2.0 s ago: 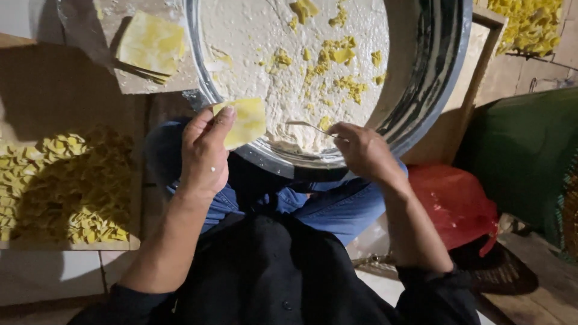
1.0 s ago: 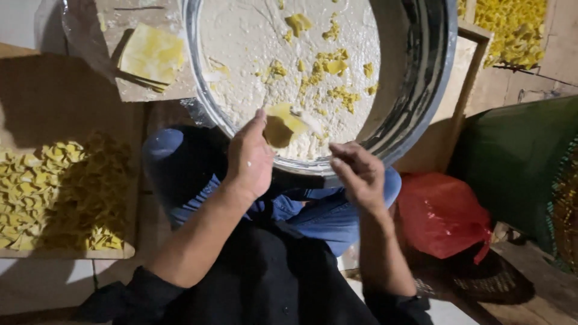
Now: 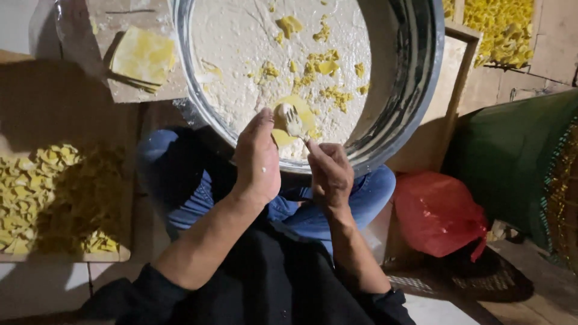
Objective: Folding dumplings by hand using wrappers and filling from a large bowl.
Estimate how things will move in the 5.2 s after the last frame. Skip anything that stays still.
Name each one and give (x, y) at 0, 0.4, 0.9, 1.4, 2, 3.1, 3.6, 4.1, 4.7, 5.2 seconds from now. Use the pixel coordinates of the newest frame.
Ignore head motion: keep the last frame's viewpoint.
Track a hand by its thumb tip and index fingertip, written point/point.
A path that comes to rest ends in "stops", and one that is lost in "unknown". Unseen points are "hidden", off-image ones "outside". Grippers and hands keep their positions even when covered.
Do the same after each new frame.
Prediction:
metal fork: (301, 134) (323, 141) (308, 148) (299, 154) (293, 146) (370, 161) (340, 163) (327, 150) (312, 155) (302, 154)
yellow dumpling wrapper: (292, 120) (274, 111) (261, 120) (255, 118) (266, 123) (312, 163) (298, 155) (277, 135) (279, 131) (282, 121)
left hand: (274, 105)/(286, 104) (254, 98)/(266, 96) (245, 103)/(256, 100) (238, 105)/(247, 104) (235, 102)/(258, 103) (300, 187)/(300, 156) (292, 138)/(304, 144) (259, 113)/(271, 117) (259, 114)/(272, 110) (260, 112)/(273, 104)
right hand: (312, 155)/(309, 144) (339, 160)/(335, 149) (333, 160)/(322, 155) (310, 158)/(302, 156) (304, 163)/(304, 156) (332, 169)/(342, 163) (320, 163)/(330, 160) (334, 170)/(333, 161) (327, 168)/(319, 164) (311, 181)/(305, 160)

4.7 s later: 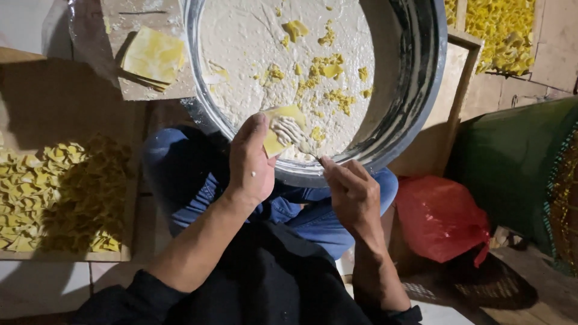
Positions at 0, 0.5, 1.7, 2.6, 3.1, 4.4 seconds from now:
metal fork: (314, 154) (305, 154) (345, 147) (333, 146) (319, 151) (376, 167)
yellow dumpling wrapper: (283, 130) (285, 121) (279, 126) (289, 138) (289, 139) (314, 164)
left hand: (263, 113)/(275, 110) (264, 112)/(276, 105) (258, 113)/(270, 110) (272, 113)/(284, 118) (268, 120)/(283, 119) (299, 177)/(300, 155)
right hand: (330, 167)/(322, 164) (313, 181)/(307, 160) (360, 164)/(354, 157) (343, 161)/(341, 156) (329, 168)/(332, 160) (334, 176)/(342, 160)

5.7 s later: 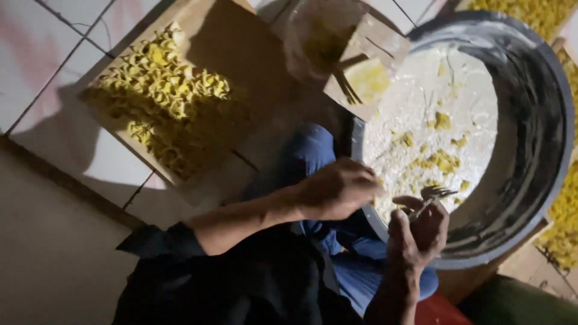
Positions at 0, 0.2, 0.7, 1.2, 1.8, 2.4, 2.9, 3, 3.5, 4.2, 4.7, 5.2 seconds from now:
metal fork: (426, 202) (432, 195) (423, 199) (425, 206) (419, 201) (430, 203) (438, 156) (442, 171) (433, 201) (430, 178) (410, 159) (416, 158)
yellow dumpling wrapper: (377, 185) (293, 103) (188, 48) (182, 36) (182, 47) (182, 47) (182, 47) (182, 47) hidden hidden hidden hidden
yellow dumpling wrapper: (367, 79) (367, 79) (367, 79) (367, 79) (367, 79) (367, 79) (367, 79) (367, 79) (367, 79) (367, 79) (378, 80) (362, 56)
wooden tray partly filled with dumplings: (194, 83) (194, 83) (194, 83) (194, 83) (194, 83) (192, 91) (188, 77) (193, 85) (208, 99) (217, 96) stops
left hand: (376, 191)/(382, 195) (291, 108)/(294, 100) (189, 56)/(188, 48) (191, 47)/(180, 27) (363, 104)/(364, 97) (260, 120)/(249, 113) (269, 120)/(260, 116) (266, 118)/(257, 115) (289, 121)/(281, 128) (306, 82)/(310, 76) (365, 86)/(362, 98) (361, 48)/(361, 47)
right hand: (398, 211)/(418, 198) (409, 212)/(403, 209) (406, 220)/(418, 207) (407, 217)/(420, 216) (399, 212)/(412, 206) (411, 214)/(415, 208) (422, 176)/(420, 166) (423, 192)/(426, 179) (417, 217)/(415, 210) (410, 194)/(407, 185) (397, 179)/(392, 169) (402, 179)/(399, 166)

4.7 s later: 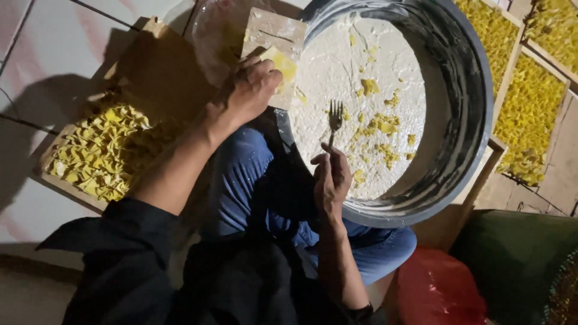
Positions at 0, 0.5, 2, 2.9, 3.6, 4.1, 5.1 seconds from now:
metal fork: (333, 131) (338, 128) (353, 165) (356, 176) (372, 176) (374, 143) (313, 122)
yellow dumpling wrapper: (280, 65) (249, 47) (323, 141) (349, 147) (325, 145) (326, 158) (247, 132)
left hand: (267, 75)/(270, 86) (239, 40)/(243, 39) (319, 126)/(326, 128) (352, 129)/(358, 140) (320, 123)/(326, 131) (325, 167)/(329, 146) (241, 136)/(243, 131)
right hand: (327, 154)/(322, 146) (331, 153)/(327, 141) (364, 194)/(365, 181) (367, 203)/(359, 185) (377, 197)/(375, 191) (344, 162)/(353, 151) (303, 138)/(305, 131)

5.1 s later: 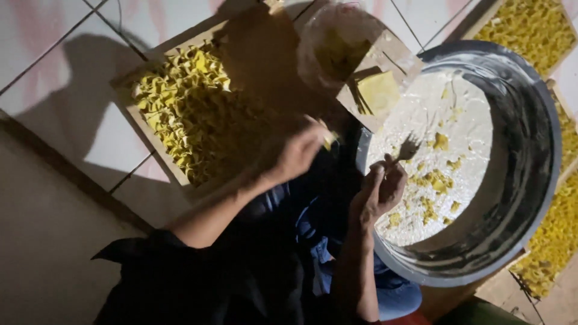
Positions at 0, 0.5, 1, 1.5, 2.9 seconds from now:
metal fork: (400, 157) (396, 153) (407, 159) (426, 160) (391, 213)
yellow dumpling wrapper: (326, 137) (224, 67) hidden hidden hidden
yellow dumpling wrapper: (378, 92) (378, 92) (378, 92) (387, 94) (398, 155)
left hand: (324, 140)/(327, 135) (229, 71)/(228, 73) (287, 64)/(291, 55) (372, 103)/(366, 104) (405, 142)/(404, 136)
right hand: (384, 167)/(387, 161) (378, 161)/(380, 155) (390, 167)/(391, 158) (400, 173)/(399, 163) (403, 227)/(391, 215)

